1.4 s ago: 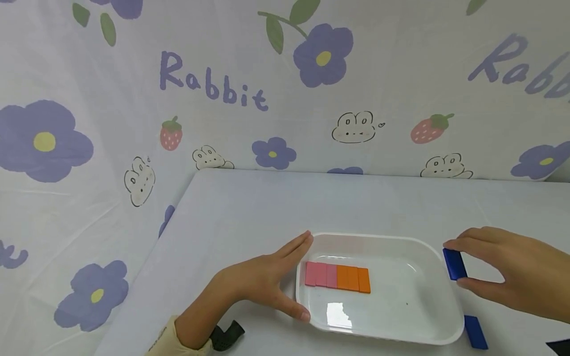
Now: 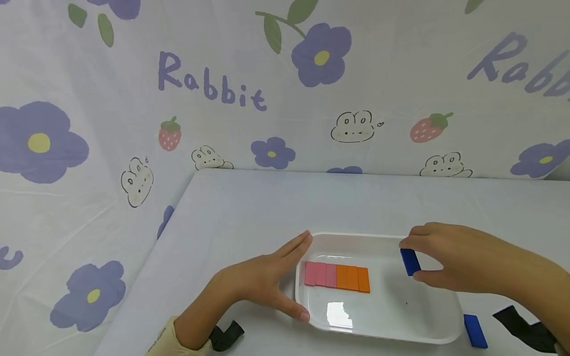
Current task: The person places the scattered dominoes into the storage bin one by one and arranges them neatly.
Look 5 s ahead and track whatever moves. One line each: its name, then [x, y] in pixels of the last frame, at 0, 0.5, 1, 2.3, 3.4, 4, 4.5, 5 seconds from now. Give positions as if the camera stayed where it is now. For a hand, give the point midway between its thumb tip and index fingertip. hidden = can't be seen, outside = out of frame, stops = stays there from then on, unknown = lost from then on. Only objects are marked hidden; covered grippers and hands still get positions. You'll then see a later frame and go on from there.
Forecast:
blue domino: [410, 261] [398, 265] [386, 271] [377, 280] [375, 282] stops
right hand: [400, 260] [388, 264] [378, 269] [372, 277] [372, 274] [370, 276] [368, 274] [363, 274]

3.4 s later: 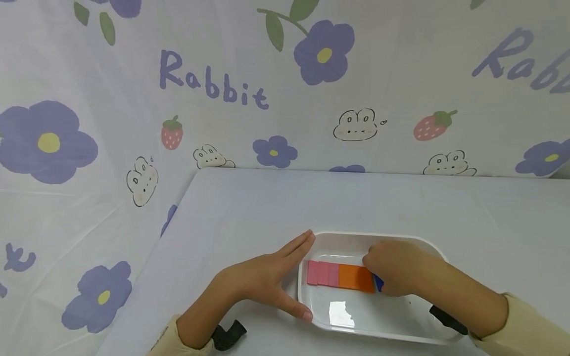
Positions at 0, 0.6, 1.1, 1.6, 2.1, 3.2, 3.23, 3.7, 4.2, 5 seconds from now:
right hand: [375, 274] [373, 275] [371, 274] [366, 274] [365, 273] [413, 278] [415, 279] [454, 287] [463, 318] [454, 321]

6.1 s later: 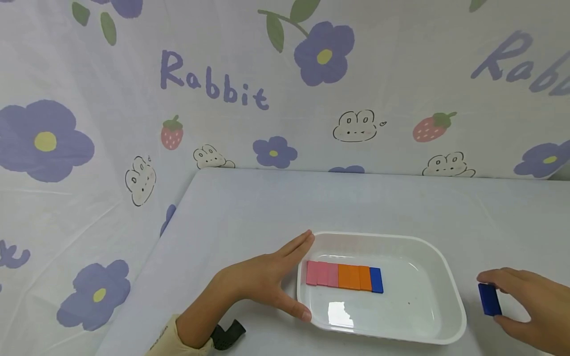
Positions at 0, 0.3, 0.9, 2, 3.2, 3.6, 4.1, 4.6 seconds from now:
blue domino: [490, 299] [489, 291] [473, 282] [440, 272] [406, 273] [397, 275] [392, 279] [390, 283]
right hand: [471, 291] [472, 283] [457, 275] [429, 269] [397, 271] [390, 271] [388, 275] [383, 275]

